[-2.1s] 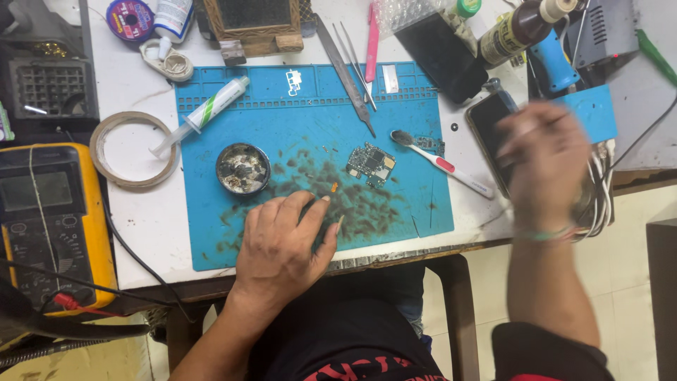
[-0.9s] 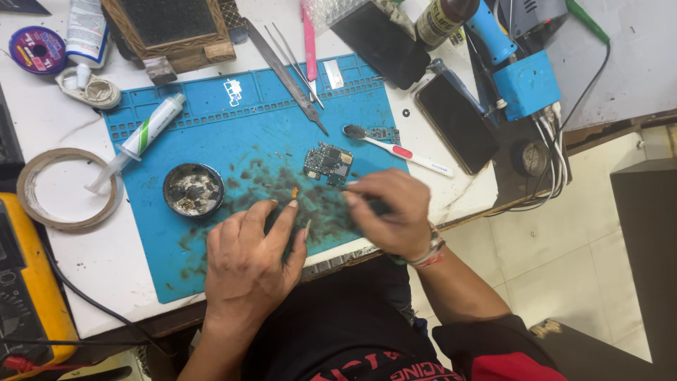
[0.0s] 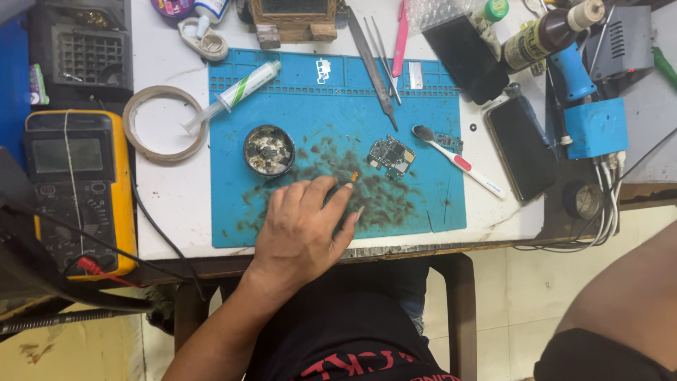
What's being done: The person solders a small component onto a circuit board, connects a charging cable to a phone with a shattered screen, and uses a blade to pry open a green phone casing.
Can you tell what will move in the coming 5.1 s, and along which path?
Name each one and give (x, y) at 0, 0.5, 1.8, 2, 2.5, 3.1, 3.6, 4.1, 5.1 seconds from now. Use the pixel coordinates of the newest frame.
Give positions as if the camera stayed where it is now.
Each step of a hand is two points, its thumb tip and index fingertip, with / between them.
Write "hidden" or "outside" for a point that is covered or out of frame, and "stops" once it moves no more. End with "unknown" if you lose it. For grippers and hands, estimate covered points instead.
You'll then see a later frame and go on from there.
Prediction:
green phone with shattered screen: hidden hidden (377, 217) (374, 209) (359, 197) (381, 161) (257, 85) (222, 110) (282, 168)
clear phone case: hidden hidden (383, 223) (382, 216) (365, 204) (406, 207) (382, 147) (425, 71) (389, 49)
left hand: (354, 216)/(346, 186) (354, 216)/(346, 185) (345, 234)/(376, 221) (368, 238)/(331, 177) (364, 233)/(350, 157) (405, 208)/(397, 100) (313, 135)/(260, 11) (104, 93)/(201, 37) (163, 164)/(280, 108)
right hand: (622, 103)/(629, 69) (596, 100)/(603, 72) (439, 161)/(421, 160) (445, 157)/(424, 159) (412, 147)/(393, 156) (431, 142)/(411, 117) (448, 121)/(427, 104) (484, 70)/(468, 60) (471, 290)/(467, 282)

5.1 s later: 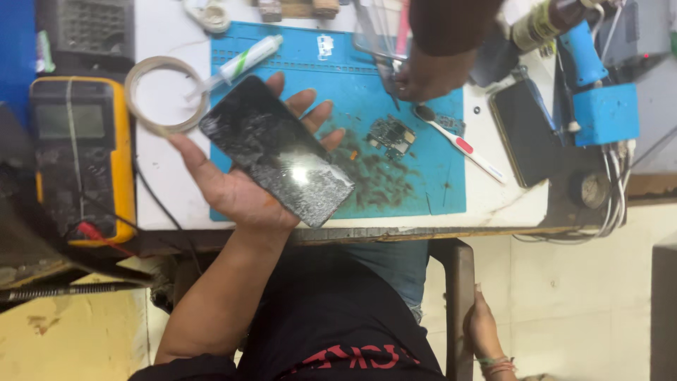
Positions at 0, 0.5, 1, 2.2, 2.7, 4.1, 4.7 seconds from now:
green phone with shattered screen: (277, 151) (276, 179) (304, 183) (310, 183) (308, 190) (485, 337) (464, 343)
bunch of white charging cables: (616, 193) (616, 193) (616, 193) (576, 231) (553, 287) (443, 275) (507, 338)
left hand: (161, 145)/(274, 90) (174, 182)/(276, 134) (202, 161)/(322, 140) (217, 159)/(324, 138) (214, 155)/(328, 144) outside/(508, 349) outside/(472, 337)
right hand: (477, 287)/(474, 280) (489, 293)/(492, 279) (529, 237)/(538, 226) (471, 245)/(469, 247) (552, 272)/(533, 285) (608, 306)/(575, 309) (473, 257)/(456, 241)

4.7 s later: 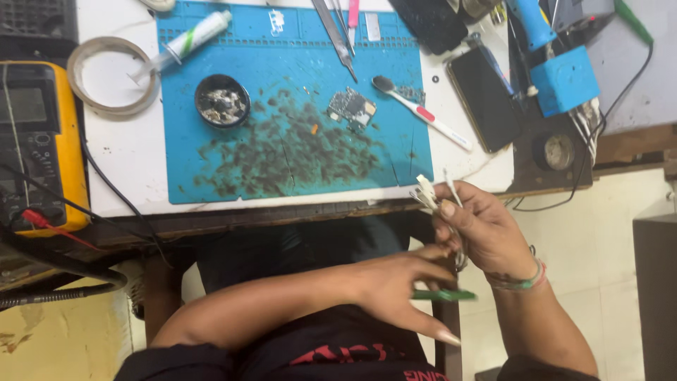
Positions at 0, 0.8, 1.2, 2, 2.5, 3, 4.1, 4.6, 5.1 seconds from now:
green phone with shattered screen: (442, 295) (244, 154) (257, 158) (261, 166) (242, 169) (248, 173) (250, 167) (248, 172) (253, 171)
bunch of white charging cables: (442, 210) (381, 198) (361, 199) (371, 201) (447, 222) (425, 227) stops
blue USB charging hub: (565, 81) (565, 81) (565, 81) (565, 81) (565, 81) (561, 73) (527, 25) (520, 18) (543, 12)
left hand: (438, 338)/(451, 291) (128, 139)/(227, 97) (132, 153)/(234, 98) (148, 190)/(250, 124) (133, 179)/(237, 132) (154, 173)/(254, 132) (166, 160)/(259, 127) (162, 159)/(256, 128) (168, 162)/(262, 128)
right hand: (446, 209)/(430, 198) (389, 218)/(380, 216) (361, 211)/(353, 217) (356, 212)/(352, 221) (469, 204)/(483, 201) (545, 112)/(595, 77) (527, 43)/(559, 29) (550, 9)/(570, 12) (452, 150)/(458, 139)

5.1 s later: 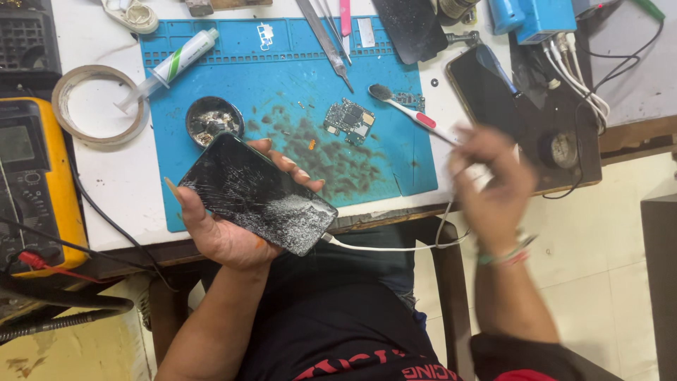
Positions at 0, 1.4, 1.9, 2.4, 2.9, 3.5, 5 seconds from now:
green phone with shattered screen: (257, 194) (246, 190) (248, 193) (245, 179) (244, 177) (251, 179) (241, 178)
bunch of white charging cables: (434, 244) (423, 237) (423, 235) (426, 231) (424, 228) (423, 227) (326, 243)
left hand: (171, 193)/(263, 150) (134, 208)/(240, 148) (140, 207)/(241, 150) (156, 199)/(254, 132) (156, 204)/(256, 137) (166, 198)/(263, 141) (152, 193)/(266, 142)
right hand: (456, 158)/(461, 146) (325, 239)/(330, 229) (322, 241)/(326, 225) (321, 228)/(324, 214) (320, 233)/(325, 216) (326, 232)/(330, 219) (347, 181)/(354, 165)

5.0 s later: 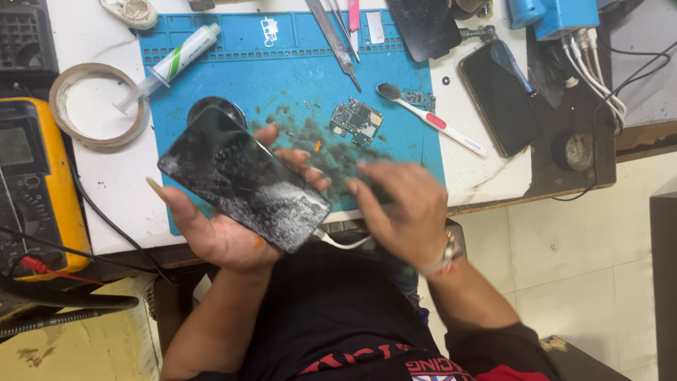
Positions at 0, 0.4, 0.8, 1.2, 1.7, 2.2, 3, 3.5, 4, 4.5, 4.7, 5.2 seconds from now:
green phone with shattered screen: (244, 180) (245, 175) (208, 185) (200, 200) (155, 221) (230, 173) (251, 181) (266, 183) (279, 185) (279, 184) (287, 198) (324, 181)
small circuit board: (357, 121) (365, 83) (373, 83) stops
white and red toothbrush: (433, 120) (395, 66) (435, 116) stops
round metal tin: (217, 112) (217, 112) (217, 112) (217, 112) (189, 120) (197, 104) (195, 122) stops
left hand: (152, 195)/(271, 142) (148, 182)/(276, 138) (94, 204)/(235, 143) (62, 226)/(232, 161) (69, 299)/(178, 187) (112, 183)/(253, 130) (150, 180)/(274, 138) (175, 176)/(295, 141) (209, 165)/(311, 137) (241, 172)/(309, 135) (256, 198)/(318, 150) (254, 243)/(204, 173)
right hand: (355, 182)/(363, 166) (380, 95)/(392, 74) (434, 146)/(455, 133) (475, 188)/(499, 173) (457, 175)/(476, 163) (450, 155)/(465, 147) (447, 154)/(461, 147) (447, 153)/(460, 148) (444, 156)/(454, 176) (411, 193)/(427, 178) (339, 243)/(345, 207) (396, 187)/(380, 170)

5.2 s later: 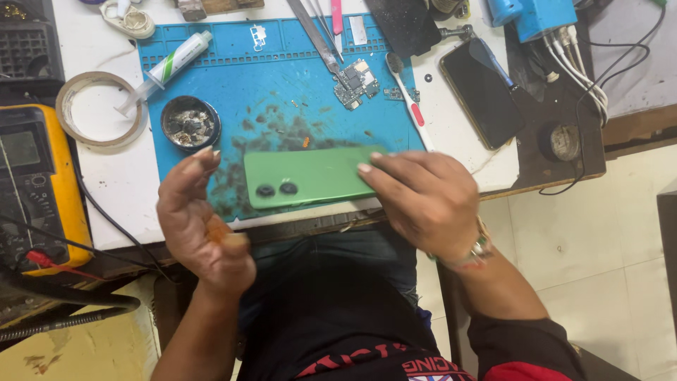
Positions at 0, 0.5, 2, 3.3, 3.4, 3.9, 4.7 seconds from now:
pink utility knife: (336, 17) (336, 17) (339, 20) (421, 222) (422, 229) (432, 189) (426, 194)
left hand: (247, 232)/(201, 169) (329, 214)/(308, 154) (332, 208)/(298, 147) (341, 224)/(340, 219) (343, 226)/(342, 221) (346, 214)/(323, 159) (347, 207)/(319, 153)
right hand: (384, 181)/(366, 164) (401, 167)/(422, 170) (347, 22)/(355, 31) (384, 235)/(383, 214) (388, 232)/(385, 223) (402, 165)/(404, 153) (393, 167)/(393, 157)

